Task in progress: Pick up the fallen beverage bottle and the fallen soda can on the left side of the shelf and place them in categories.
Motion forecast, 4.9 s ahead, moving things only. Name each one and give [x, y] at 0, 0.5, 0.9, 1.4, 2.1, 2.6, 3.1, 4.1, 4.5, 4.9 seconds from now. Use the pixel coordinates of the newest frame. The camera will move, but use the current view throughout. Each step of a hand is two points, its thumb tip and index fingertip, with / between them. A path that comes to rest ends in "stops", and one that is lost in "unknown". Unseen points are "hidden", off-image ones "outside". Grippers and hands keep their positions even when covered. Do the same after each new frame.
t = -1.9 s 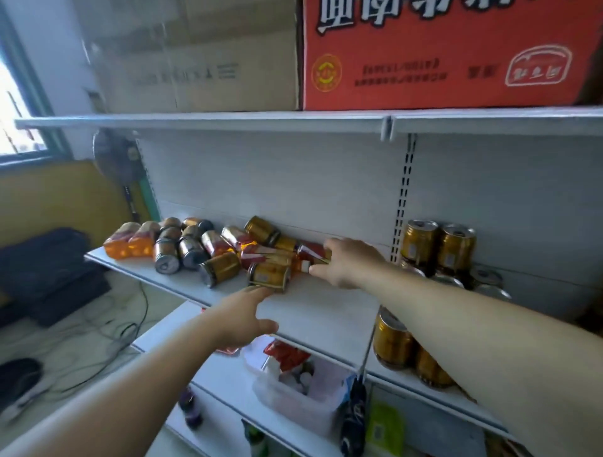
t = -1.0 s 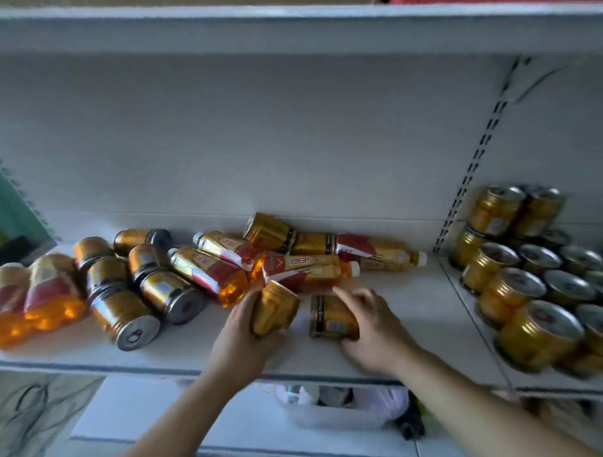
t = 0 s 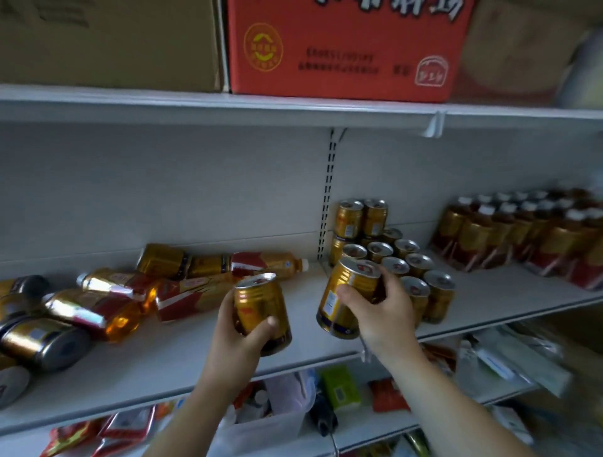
gold drink can: [262, 313] [411, 267] [374, 234] [364, 230] stops
gold drink can: [348, 297] [510, 260] [427, 223] [404, 212] [400, 211] stops
gold drink can: [8, 377] [8, 377] [8, 377] [8, 377] [8, 377] [8, 377] outside [8, 357] [131, 329] [347, 310]
gold drink can: [45, 343] [45, 343] [45, 343] [45, 343] [45, 343] [45, 343] [50, 339] [111, 347] [220, 330] [443, 333]
left hand: [276, 318]/[256, 288] [416, 270]/[379, 248] [383, 242]/[361, 226] [374, 238]/[345, 220] [361, 257]/[335, 237] [230, 353]/[198, 315] [21, 397]/outside outside [96, 313]/[124, 307] [356, 291]/[348, 276]
right hand: [335, 289]/[352, 267] [479, 250]/[498, 232] [408, 222]/[419, 205] [390, 219]/[396, 200] [383, 210]/[379, 184] [220, 281]/[221, 244] [46, 343]/[66, 292] [72, 349]/[87, 338] [191, 321]/[197, 327] [439, 310]/[438, 290]

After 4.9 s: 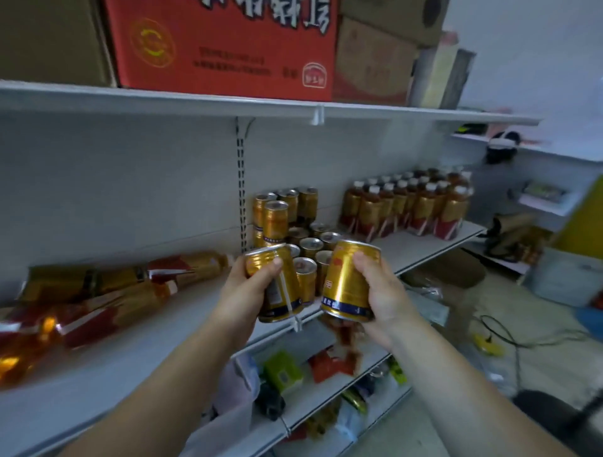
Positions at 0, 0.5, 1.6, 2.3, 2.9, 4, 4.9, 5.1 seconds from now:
gold drink can: [274, 283] [327, 227] [304, 212] stops
gold drink can: [351, 280] [368, 229] [320, 209] stops
gold and red drink bottle: [108, 314] [108, 314] [108, 314] [108, 314] [126, 308] [215, 327] [440, 246] [421, 230]
gold and red drink bottle: [187, 269] [187, 269] [187, 269] [187, 269] [191, 274] [303, 289] [487, 241] [463, 221]
left hand: [279, 260]/[270, 252] [339, 227]/[315, 206] [310, 217]/[289, 190] [195, 311]/[155, 292] [158, 308]/[127, 278] [218, 315]/[211, 315] [442, 237]/[428, 236] [431, 232]/[406, 221]
right hand: [341, 257]/[342, 248] [358, 218]/[368, 203] [317, 215]/[316, 197] [209, 245]/[205, 221] [220, 285]/[209, 254] [297, 266]/[299, 254] [488, 221]/[491, 218] [456, 210]/[468, 199]

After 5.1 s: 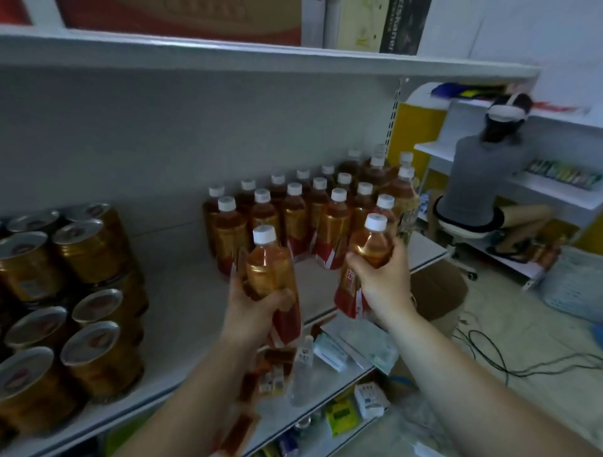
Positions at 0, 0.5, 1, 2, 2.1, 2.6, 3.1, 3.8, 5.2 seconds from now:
gold and red drink bottle: [273, 287] [292, 257] [303, 257] [318, 234] [321, 229] stops
gold and red drink bottle: [364, 267] [359, 247] stops
left hand: [290, 293]/[259, 266] [308, 272]/[273, 246] [317, 277]/[277, 250] [335, 263]/[290, 237] [327, 262]/[294, 239] [67, 405]/[49, 368] unknown
right hand: [347, 250]/[376, 226] [343, 264]/[377, 220] [356, 272]/[395, 223] [348, 213]/[344, 186] [345, 213]/[343, 188] [87, 302]/[102, 255] outside outside outside

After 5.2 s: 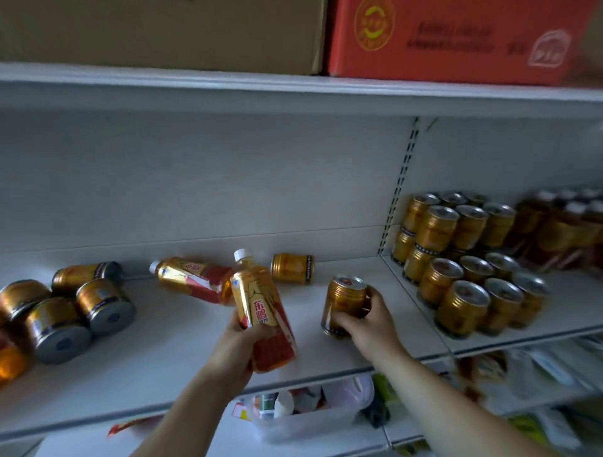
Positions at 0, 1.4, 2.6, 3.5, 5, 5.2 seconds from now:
gold and red drink bottle: [261, 313] [561, 252] [553, 243] outside hidden hidden
gold drink can: [344, 305] outside hidden hidden hidden hidden
left hand: [280, 332]/[269, 305] [579, 245]/[559, 233] [580, 244]/[535, 226] outside [499, 363]/[443, 313] [433, 404]/[375, 351]
right hand: [330, 314]/[351, 284] [600, 258]/outside [529, 244]/[526, 224] outside [484, 263]/[456, 227] [407, 295]/[391, 266]

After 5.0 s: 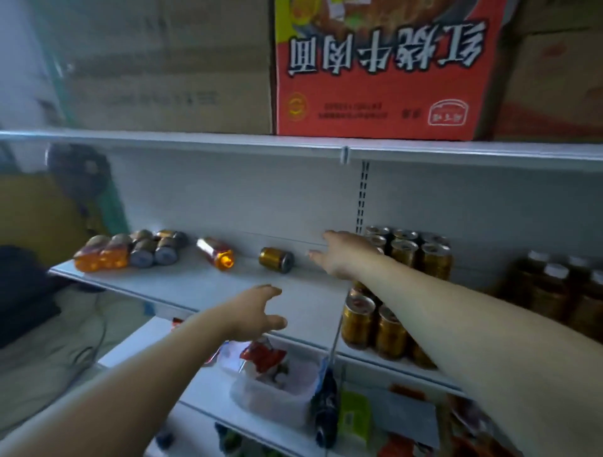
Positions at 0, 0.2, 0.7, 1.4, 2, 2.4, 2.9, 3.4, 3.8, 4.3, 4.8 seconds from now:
gold and red drink bottle: [216, 252] [216, 252] [216, 252] [210, 251] [235, 255] [311, 309] [406, 350] [320, 290] [324, 280] [444, 290] outside
gold drink can: [276, 259] [276, 259] [266, 254] [260, 266] [270, 292] [370, 358] [519, 430] [400, 282] [401, 276] stops
left hand: [287, 318]/[281, 283] [233, 321]/[231, 288] [213, 273]/[201, 262] [216, 250]/[201, 242] [231, 252]/[237, 245] [312, 306]/[320, 282] [421, 350]/[413, 318] [329, 292]/[323, 275] [329, 279]/[328, 266] [460, 296]/[447, 269] outside/[598, 332]
right hand: [305, 251]/[323, 234] [257, 260]/[275, 251] [253, 261]/[267, 244] [243, 266]/[265, 250] [260, 264]/[275, 265] [356, 326]/[377, 321] [500, 389]/[541, 385] [384, 272]/[402, 261] [381, 268]/[410, 252] [538, 294]/[571, 276] outside

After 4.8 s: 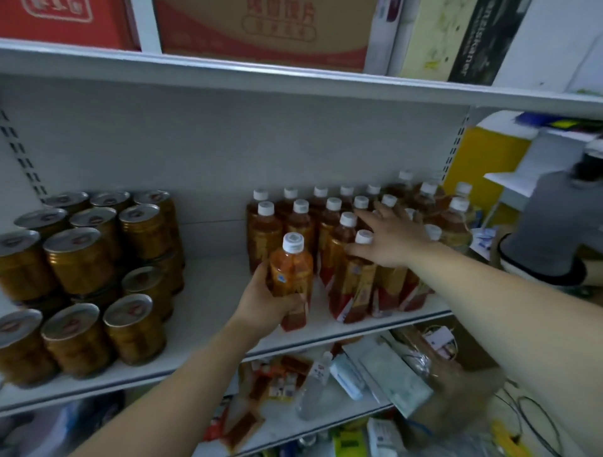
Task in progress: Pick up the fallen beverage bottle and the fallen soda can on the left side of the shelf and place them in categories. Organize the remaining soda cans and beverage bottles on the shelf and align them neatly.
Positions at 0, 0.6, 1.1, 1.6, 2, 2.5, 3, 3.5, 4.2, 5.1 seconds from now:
gold and red drink bottle: [291, 282] [307, 259] stops
gold drink can: outside outside outside outside outside outside outside outside outside [53, 295]
gold drink can: outside outside outside outside outside outside outside outside outside [152, 283]
left hand: [302, 299]/[287, 263] [317, 277]/[306, 248] [324, 276]/[303, 247] [14, 331]/[19, 280] outside outside outside outside outside [28, 285]/[50, 258]
right hand: [342, 244]/[354, 206] [344, 245]/[355, 206] [342, 249]/[351, 213] [47, 245]/[99, 198] outside outside outside outside outside [135, 255]/[162, 253]

